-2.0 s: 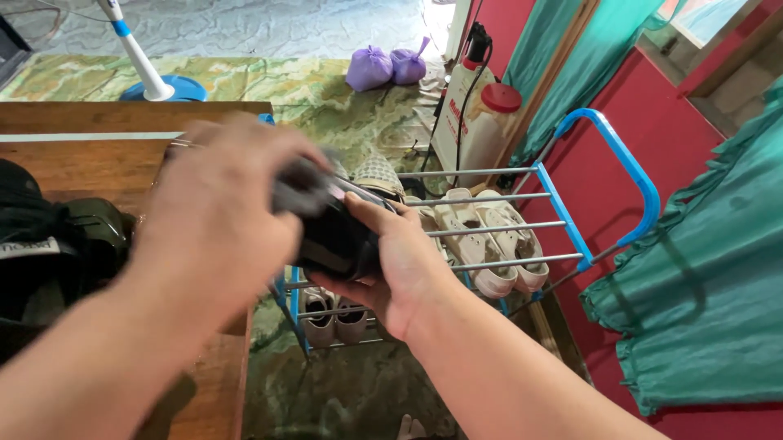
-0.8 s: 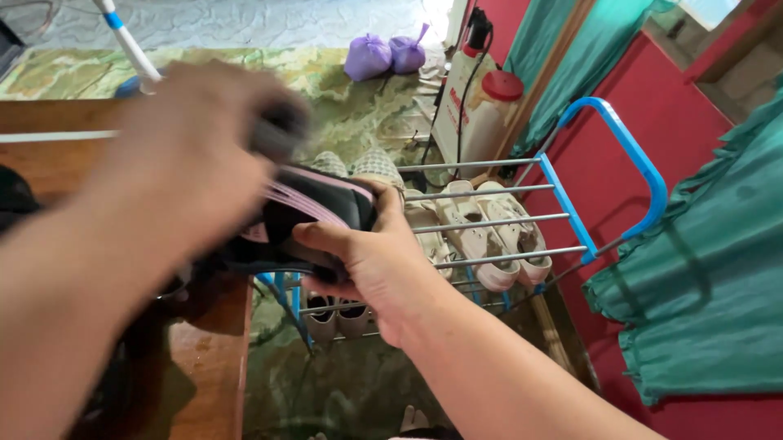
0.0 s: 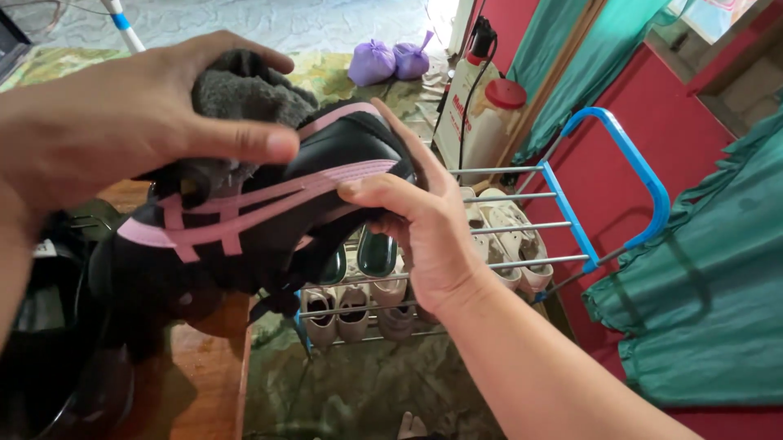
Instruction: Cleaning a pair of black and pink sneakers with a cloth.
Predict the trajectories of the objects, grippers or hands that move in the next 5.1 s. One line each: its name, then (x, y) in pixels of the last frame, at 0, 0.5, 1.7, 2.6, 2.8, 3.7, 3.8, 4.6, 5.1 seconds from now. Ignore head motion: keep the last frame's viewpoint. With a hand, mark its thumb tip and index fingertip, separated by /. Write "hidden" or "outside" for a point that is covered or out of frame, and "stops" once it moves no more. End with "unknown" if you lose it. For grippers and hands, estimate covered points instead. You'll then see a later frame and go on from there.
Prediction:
black sneaker with pink stripes: (257, 208) (346, 201) (300, 245) (298, 240) (308, 254) (286, 235) (288, 238) (293, 273) (276, 265)
dark gray cloth: (239, 110) (243, 185) (71, 120) (207, 172) (275, 198) (207, 138) (229, 152) (302, 232) (253, 201)
left hand: (291, 133)/(284, 75) (323, 197)/(318, 93) (139, 144)/(127, 143) (222, 186)/(225, 168) (289, 215)/(310, 182) (230, 154)/(240, 131) (236, 176)/(231, 165) (267, 225)/(305, 205) (271, 205)/(266, 175)
right hand: (361, 185)/(375, 112) (385, 127)/(424, 24) (310, 278)/(362, 212) (290, 259)/(361, 222) (296, 251)/(313, 233) (284, 258)/(368, 218) (273, 267)/(365, 215) (272, 306)/(353, 198) (242, 314)/(297, 214)

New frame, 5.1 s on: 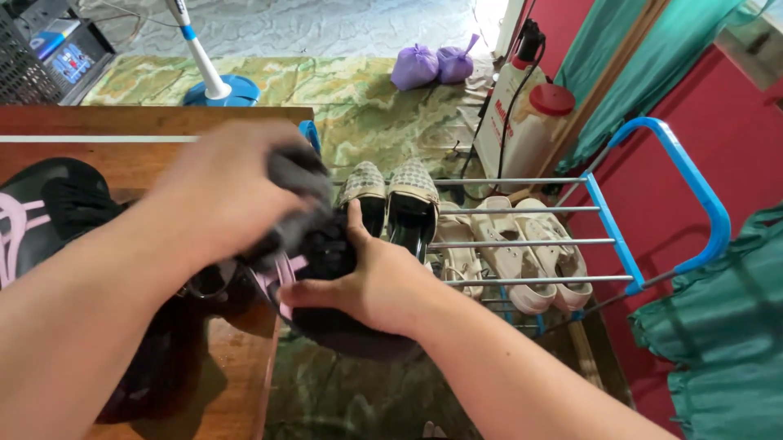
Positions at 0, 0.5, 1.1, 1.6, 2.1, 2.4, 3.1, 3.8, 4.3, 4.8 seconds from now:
black sneaker with pink stripes: (316, 259) (327, 239) (334, 245) (327, 241) (328, 257) (309, 243) (320, 270) (325, 238) (329, 249) (330, 267)
dark gray cloth: (297, 196) (272, 174) (278, 175) (255, 167) (330, 206) (278, 152) (335, 208) (277, 145) (317, 192) (309, 215)
left hand: (314, 200)/(311, 170) (280, 197)/(277, 160) (300, 177)/(308, 153) (273, 181)/(264, 149) (311, 221)/(329, 185) (300, 196)/(297, 163) (319, 219)/(335, 194) (293, 158)/(297, 124) (303, 205)/(324, 187) (325, 238)/(348, 217)
right hand: (282, 306)/(337, 209) (322, 253)/(387, 217) (314, 312)/(371, 217) (309, 300)/(379, 224) (297, 302)/(381, 223) (283, 321)/(372, 213) (296, 344)/(387, 214) (303, 315)/(340, 256) (302, 328)/(322, 267) (296, 335)/(323, 270)

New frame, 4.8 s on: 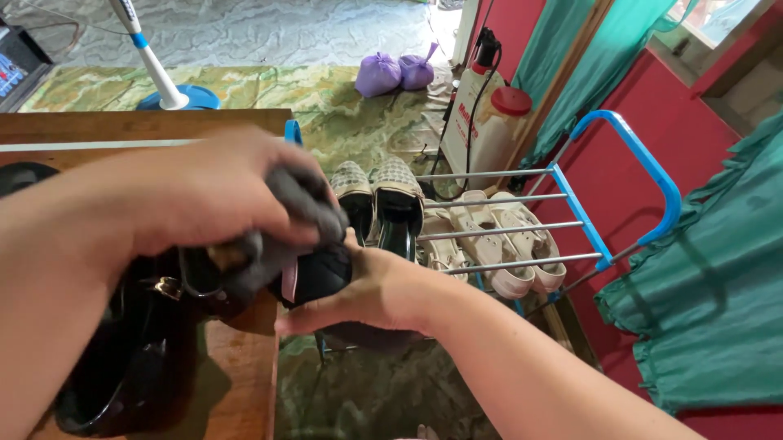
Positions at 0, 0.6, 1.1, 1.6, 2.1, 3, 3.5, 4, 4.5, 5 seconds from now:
black sneaker with pink stripes: (313, 269) (292, 250) (308, 258) (310, 255) (293, 246) (298, 250) (291, 244) (292, 242) (286, 246) (309, 263)
dark gray cloth: (291, 220) (210, 169) (271, 200) (243, 214) (182, 185) (230, 190) (228, 163) (208, 157) (214, 165) (300, 209)
left hand: (308, 241)/(328, 221) (228, 195)/(223, 165) (265, 227)/(277, 193) (261, 234)/(284, 202) (191, 186)/(183, 167) (231, 204)/(245, 186) (242, 159)/(243, 141) (215, 161)/(209, 135) (226, 175)/(220, 145) (294, 235)/(307, 209)
right hand: (287, 330)/(305, 275) (298, 314)/(298, 249) (297, 290)/(300, 267) (300, 268)/(313, 285) (317, 259)/(318, 284) (314, 261)/(316, 282) (307, 267)/(314, 285) (301, 276)/(310, 280) (294, 288)/(306, 271) (294, 283)/(306, 272)

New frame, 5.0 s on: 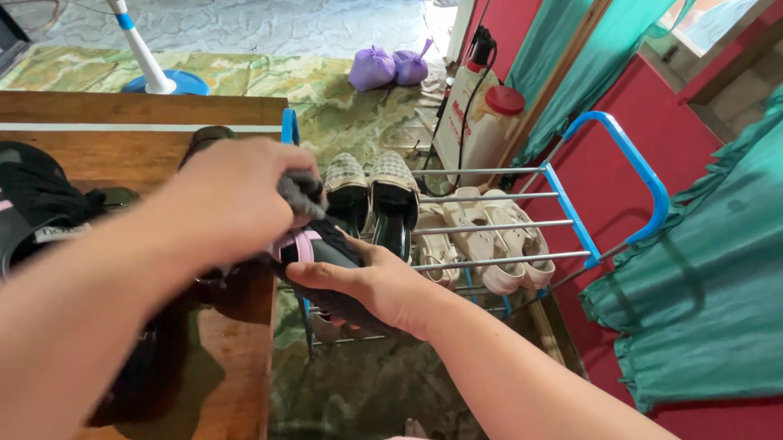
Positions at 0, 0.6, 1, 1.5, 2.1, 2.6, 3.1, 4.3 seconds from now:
black sneaker with pink stripes: (308, 251) (296, 240) (287, 234) (308, 244) (268, 236) (266, 230) (278, 218) (291, 226)
dark gray cloth: (300, 196) (237, 163) (203, 166) (286, 196) (178, 160) (174, 201) (166, 163) (151, 166)
left hand: (293, 221)/(307, 195) (264, 170)/(268, 150) (217, 177)/(205, 151) (311, 222)/(311, 209) (199, 165)/(188, 146) (202, 212)/(180, 186) (195, 173)/(183, 168) (192, 162)/(168, 153)
right hand: (294, 269)/(304, 259) (303, 264)/(309, 267) (308, 259)/(311, 270) (294, 263)/(300, 253) (276, 315)/(334, 187) (282, 309)/(340, 188) (290, 298)/(343, 194) (347, 249)/(336, 271)

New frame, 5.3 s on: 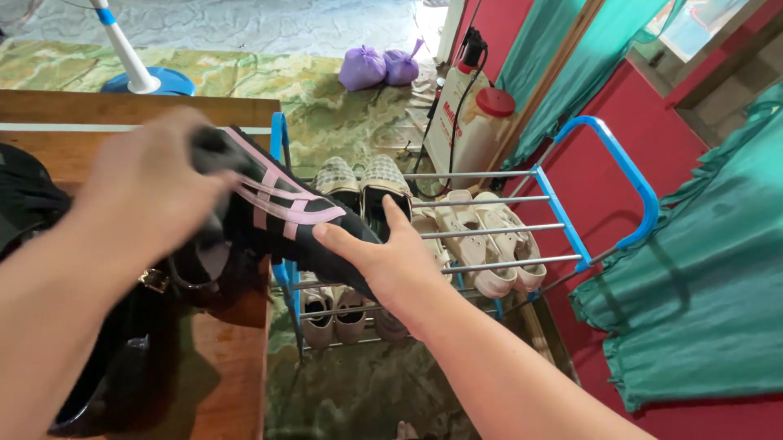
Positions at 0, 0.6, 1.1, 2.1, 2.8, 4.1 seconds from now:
black sneaker with pink stripes: (284, 214) (296, 235) (268, 225) (307, 239) (284, 230) (320, 246)
dark gray cloth: (214, 165) (254, 186) (209, 126) (281, 200) (253, 178) (265, 210)
left hand: (232, 180)/(216, 158) (267, 183)/(260, 161) (266, 182)/(265, 163) (294, 206)/(281, 180) (269, 205)/(248, 173) (300, 185)/(293, 172)
right hand: (322, 232)/(386, 204) (297, 256)/(381, 191) (312, 272)/(382, 183) (297, 271)/(378, 181) (291, 266)/(368, 193) (325, 195)/(356, 207)

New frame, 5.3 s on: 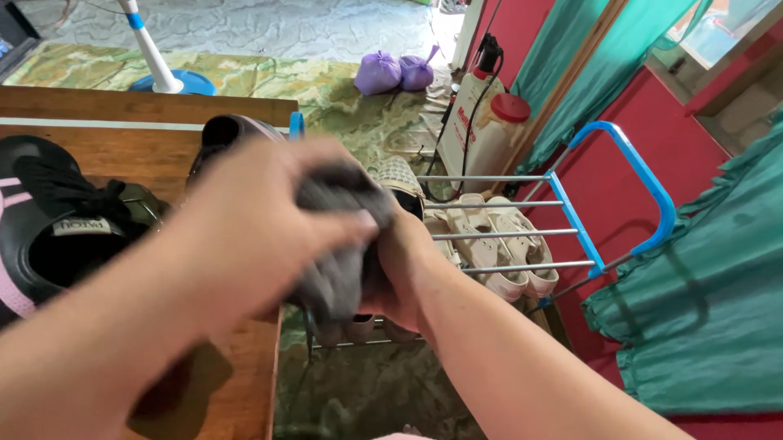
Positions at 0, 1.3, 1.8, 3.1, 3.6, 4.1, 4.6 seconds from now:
black sneaker with pink stripes: (245, 137) (322, 224) (334, 241) (341, 254) (311, 243) (332, 252) (347, 263)
dark gray cloth: (336, 238) (277, 162) (311, 189) (292, 211) (277, 178) (296, 208) (313, 221)
left hand: (373, 228)/(361, 209) (298, 163)/(279, 138) (329, 206)/(312, 172) (318, 206)/(312, 175) (274, 197)/(267, 161) (323, 210)/(318, 191) (340, 220)/(329, 177)
right hand: (370, 189)/(322, 212) (366, 185)/(318, 226) (361, 185)/(320, 233) (359, 197)/(323, 239) (346, 198)/(322, 248) (348, 198)/(324, 252) (354, 190)/(322, 237)

